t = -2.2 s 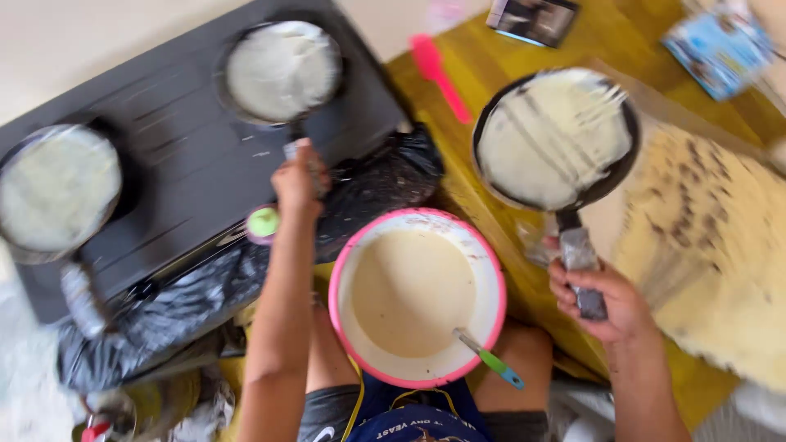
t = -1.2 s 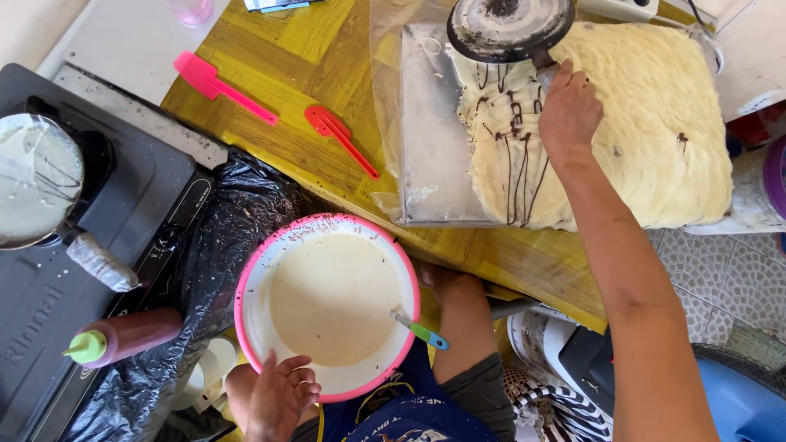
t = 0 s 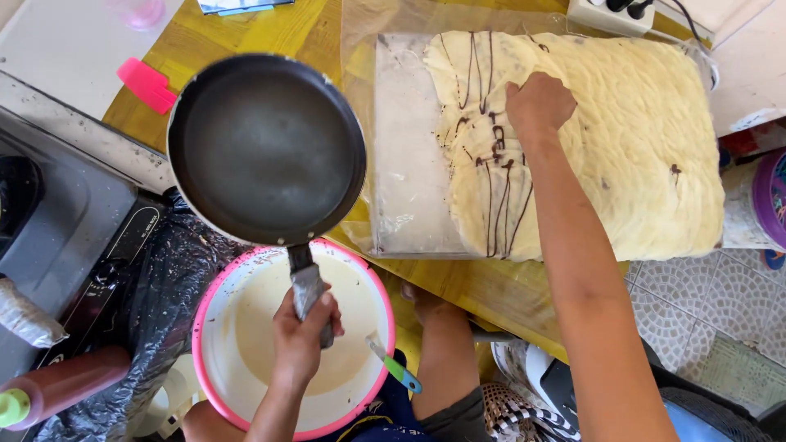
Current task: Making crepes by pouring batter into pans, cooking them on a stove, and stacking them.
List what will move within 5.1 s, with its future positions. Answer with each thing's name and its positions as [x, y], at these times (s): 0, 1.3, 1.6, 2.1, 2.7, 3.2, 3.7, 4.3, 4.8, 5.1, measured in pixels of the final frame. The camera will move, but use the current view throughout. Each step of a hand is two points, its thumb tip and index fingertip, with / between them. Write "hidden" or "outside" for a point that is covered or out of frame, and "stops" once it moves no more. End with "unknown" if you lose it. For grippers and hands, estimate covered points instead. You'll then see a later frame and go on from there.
black frying pan with wrapped handle: [267, 150] [210, 243] [62, 308] outside [353, 341] [327, 337] outside [262, 359] [279, 324] [269, 320]
chocolate squeeze bottle with green cap: [64, 386] [64, 386] [88, 379] [126, 370] [380, 327] [403, 367] [115, 362] [116, 346] stops
ladle with green handle: [393, 363] [393, 363] [393, 363] [393, 363] [393, 363] [393, 363] [393, 363] [386, 332] [350, 407] outside
left hand: [327, 299]/[328, 286] [284, 374]/[288, 361] [230, 439]/[222, 410] outside [365, 432]/outside [344, 434]/[349, 441] outside outside [282, 401]/[271, 406] [278, 390]/[286, 402]
right hand: [511, 85]/[535, 101] [429, 107]/[442, 85] [312, 258]/[305, 234] [129, 381]/[130, 323] [400, 337]/[390, 289] [392, 378]/[408, 322] [129, 385]/[100, 347] [442, 285]/[444, 280] [456, 341]/[441, 315] [408, 360]/[376, 351]

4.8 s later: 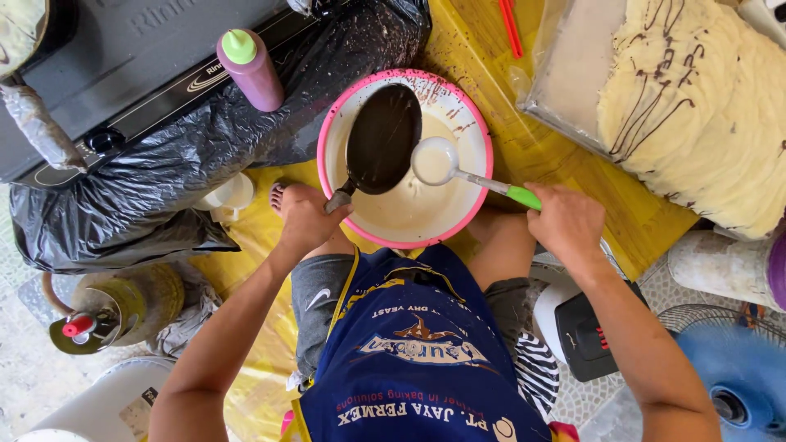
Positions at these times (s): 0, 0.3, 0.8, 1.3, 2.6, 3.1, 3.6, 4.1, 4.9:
black frying pan with wrapped handle: [383, 139] [382, 127] [375, 108] [438, 130] [442, 132] [399, 140] [384, 129] [386, 126] [348, 145]
ladle with green handle: [479, 180] [452, 146] [448, 104] [474, 127] [543, 154] [480, 138] [388, 157] [421, 217] [414, 133]
left hand: [350, 203]/[325, 210] [354, 191]/[346, 210] [365, 205]/[376, 220] [401, 174]/[398, 202] [409, 220]/[403, 232] [354, 219]/[328, 225] [343, 218]/[320, 219] [357, 223]/[329, 226] [342, 245]/[345, 261]
right hand: [533, 212]/[528, 190] [516, 187]/[500, 164] [520, 160]/[506, 133] [528, 187]/[523, 157] [577, 218]/[578, 198] [493, 176]/[494, 160] [396, 190]/[397, 173] [463, 252]/[450, 229] [434, 177]/[431, 154]

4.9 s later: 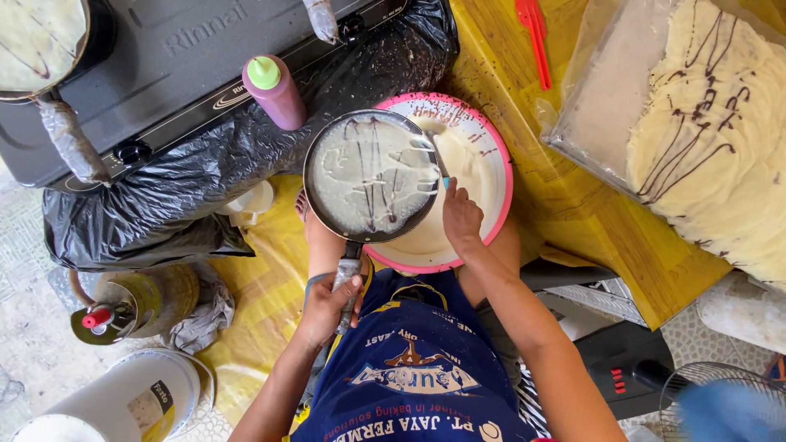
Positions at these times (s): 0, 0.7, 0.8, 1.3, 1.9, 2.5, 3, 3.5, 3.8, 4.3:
black frying pan with wrapped handle: [372, 176] [380, 177] [380, 177] [370, 179] [369, 179] [360, 184] [342, 171] [344, 173] [336, 173] [326, 170]
ladle with green handle: [440, 166] [429, 252] [433, 256] [448, 201] [472, 183] [435, 252] [449, 223] [473, 239] [477, 248] [474, 249]
left hand: [359, 277]/[360, 291] [364, 284]/[364, 296] [364, 285]/[363, 295] [362, 285]/[358, 296] [358, 289]/[354, 301] [351, 297]/[346, 309] [341, 300]/[337, 308] [340, 303]/[337, 311] [334, 304]/[331, 311] [325, 303]/[323, 310]
right hand: [457, 202]/[455, 178] [452, 281]/[449, 255] [465, 288]/[459, 260] [477, 240]/[471, 216] [493, 224]/[492, 202] [452, 275]/[456, 269] [467, 257]/[475, 237] [488, 261]/[488, 250] [494, 256]/[492, 249] [506, 254]/[499, 245]

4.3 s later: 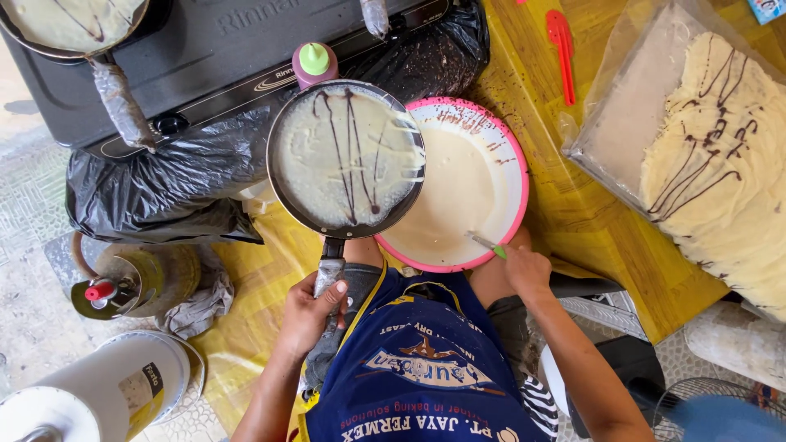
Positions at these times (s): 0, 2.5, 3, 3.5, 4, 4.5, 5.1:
black frying pan with wrapped handle: [346, 158] hidden [93, 10] stops
black frying pan with wrapped handle: [74, 20] [739, 81] [364, 59] [116, 199] [442, 215] [482, 228] [106, 201]
chocolate squeeze bottle with green cap: [316, 66] [316, 66] [317, 77] [318, 87] [494, 250] [548, 298] [320, 117]
ladle with green handle: [486, 244] [517, 271] stops
right hand: [510, 256]/[503, 248] [715, 174]/[756, 146] [449, 213]/[440, 213] [299, 120]/[337, 72] [489, 269]/[501, 226] [535, 300]/[559, 269] [315, 144]/[336, 94]

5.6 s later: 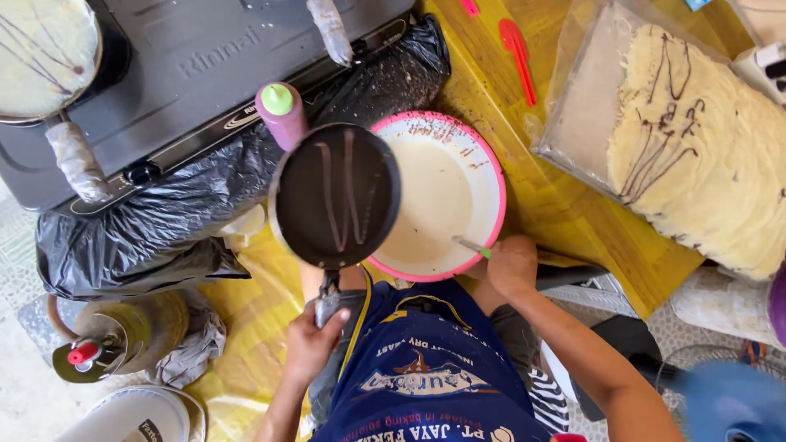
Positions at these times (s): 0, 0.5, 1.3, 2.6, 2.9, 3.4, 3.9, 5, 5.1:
black frying pan with wrapped handle: [335, 196] [390, 182] [384, 165] [466, 197] [475, 198] [414, 193] [416, 199] outside outside
ladle with green handle: [475, 248] [509, 229] [494, 196] [537, 199] [535, 197] [488, 236] [465, 247] [488, 250] [488, 250]
left hand: [342, 315]/[339, 314] [361, 267]/[338, 280] [362, 235]/[363, 260] [422, 269]/[411, 284] [429, 271]/[419, 287] [371, 257]/[343, 262] [359, 263]/[347, 263] [333, 69]/[343, 92] [311, 32]/[324, 58]
right hand: [493, 249]/[499, 255] [546, 239]/[541, 228] [541, 233]/[531, 207] [558, 255]/[566, 230] [561, 257]/[570, 231] [514, 267]/[513, 250] [485, 265]/[476, 253] outside [491, 29]/[455, 20]

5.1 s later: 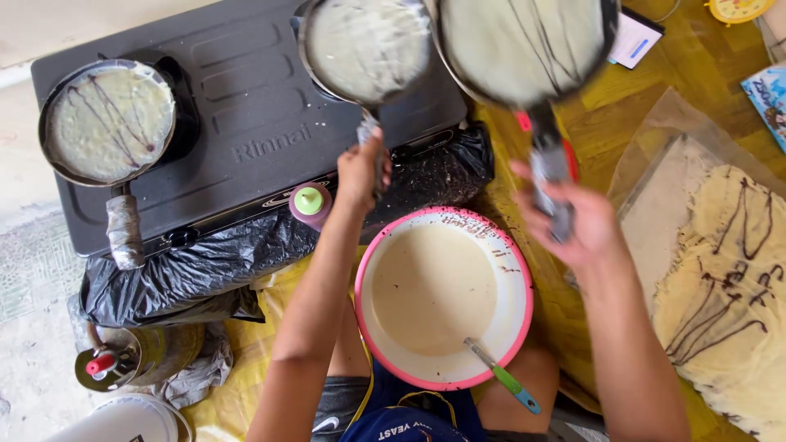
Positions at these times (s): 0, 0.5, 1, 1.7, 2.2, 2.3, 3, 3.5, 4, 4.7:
black frying pan with wrapped handle: [526, 37] [739, 254] [771, 246] [443, 152] [400, 191] [402, 191] [413, 198] [728, 153] [739, 172] [716, 169]
black frying pan with wrapped handle: [366, 43] [331, 46] [352, 48] [373, 49] [373, 49] [373, 49] hidden hidden hidden hidden
thin crepe with chocolate lines: [523, 37] [770, 266] [783, 265] outside [745, 253] [738, 248] [715, 245] [671, 241] [703, 236] [686, 239]
left hand: [375, 134]/[383, 156] [329, 115]/[345, 134] [313, 145]/[358, 160] [470, 321]/[458, 295] [384, 343]/[386, 326] [384, 341]/[386, 323] [386, 336]/[386, 319] [656, 223]/[663, 193] [691, 216]/[710, 191] [687, 205]/[691, 183]
right hand: [545, 188]/[513, 161] [698, 369]/[682, 340] [746, 349]/[785, 326] [497, 289]/[458, 304] [712, 284]/[715, 280] [707, 287]/[706, 284] [755, 269]/[742, 296] [706, 237]/[710, 238] [737, 242]/[746, 233] [748, 244]/[763, 228]

